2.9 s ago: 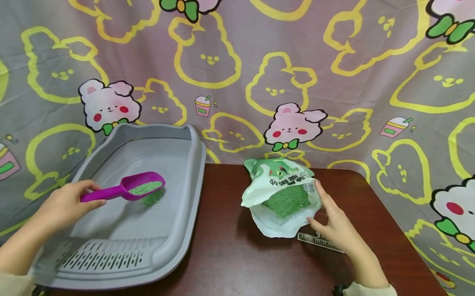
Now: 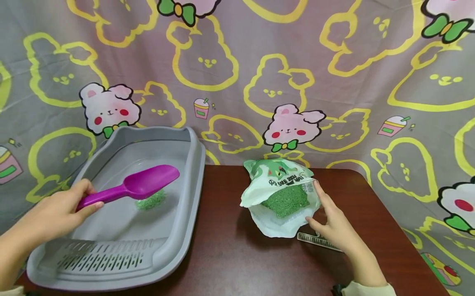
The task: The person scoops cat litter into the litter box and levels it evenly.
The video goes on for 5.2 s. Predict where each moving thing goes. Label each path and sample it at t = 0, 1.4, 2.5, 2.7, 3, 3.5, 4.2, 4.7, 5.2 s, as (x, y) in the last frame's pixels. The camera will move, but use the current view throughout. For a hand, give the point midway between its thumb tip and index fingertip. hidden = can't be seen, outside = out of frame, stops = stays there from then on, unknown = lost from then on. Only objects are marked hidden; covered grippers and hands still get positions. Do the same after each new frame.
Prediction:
purple plastic litter scoop: (137, 186) (153, 172) (192, 181) (200, 185) (211, 192) (233, 208) (254, 220) (268, 216) (269, 212)
left hand: (98, 203) (116, 194) (157, 205) (166, 209) (176, 215) (197, 228) (221, 233) (241, 230) (247, 225)

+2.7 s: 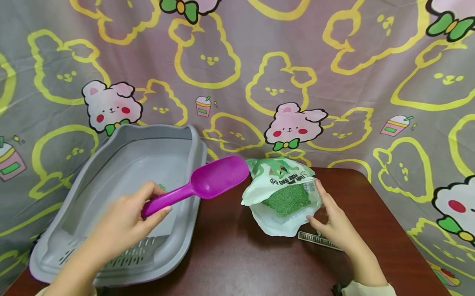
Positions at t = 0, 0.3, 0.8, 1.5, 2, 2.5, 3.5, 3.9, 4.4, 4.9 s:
purple plastic litter scoop: (202, 183) (212, 190) (235, 207) (255, 218) (269, 215) (270, 211) (269, 212) (271, 208) (275, 205) (276, 205)
left hand: (167, 207) (178, 213) (199, 226) (222, 232) (242, 228) (248, 223) (248, 221) (256, 217) (260, 214) (262, 215)

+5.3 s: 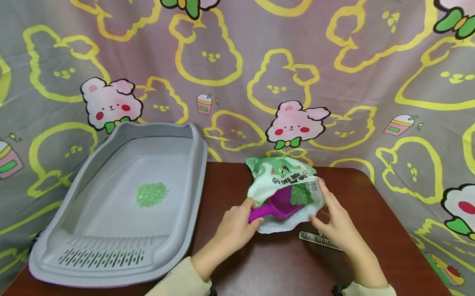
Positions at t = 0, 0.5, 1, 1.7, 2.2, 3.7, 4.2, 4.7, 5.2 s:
purple plastic litter scoop: (277, 206) (274, 207) (272, 208) (274, 209) (269, 216) (230, 203) (209, 184) (188, 162) (166, 149)
left hand: (260, 215) (252, 215) (249, 221) (246, 226) (238, 232) (197, 224) (177, 208) (159, 185) (137, 172)

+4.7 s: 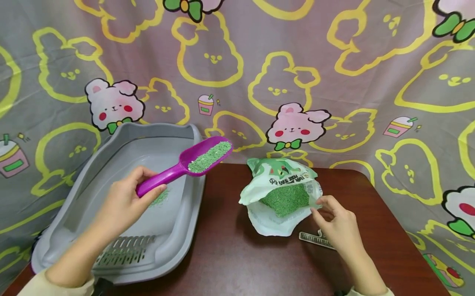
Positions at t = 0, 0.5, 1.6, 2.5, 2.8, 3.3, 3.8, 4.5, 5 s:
purple plastic litter scoop: (190, 163) (168, 150) (142, 156) (137, 171) (137, 176) (133, 182) (131, 180) (127, 179) (124, 178)
left hand: (161, 185) (139, 172) (113, 173) (107, 184) (108, 188) (105, 192) (103, 188) (98, 185) (95, 185)

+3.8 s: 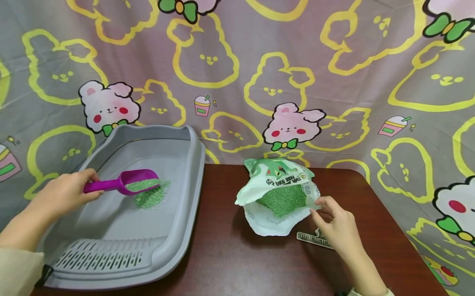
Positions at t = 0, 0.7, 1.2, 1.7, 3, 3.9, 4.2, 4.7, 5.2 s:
purple plastic litter scoop: (127, 183) (122, 181) (120, 181) (120, 179) (127, 169) (142, 169) (142, 169) (144, 166) (161, 172)
left hand: (99, 191) (93, 188) (90, 188) (90, 187) (93, 178) (106, 182) (106, 183) (106, 184) (123, 192)

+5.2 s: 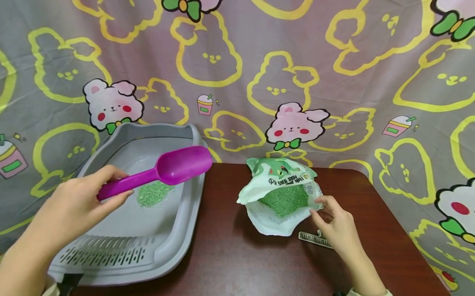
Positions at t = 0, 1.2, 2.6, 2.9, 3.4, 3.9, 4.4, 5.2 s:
purple plastic litter scoop: (164, 170) (200, 197) (238, 218) (247, 218) (263, 217) (258, 214) (258, 213) (263, 210)
left hand: (126, 190) (165, 216) (207, 231) (217, 231) (237, 228) (234, 224) (236, 224) (243, 219)

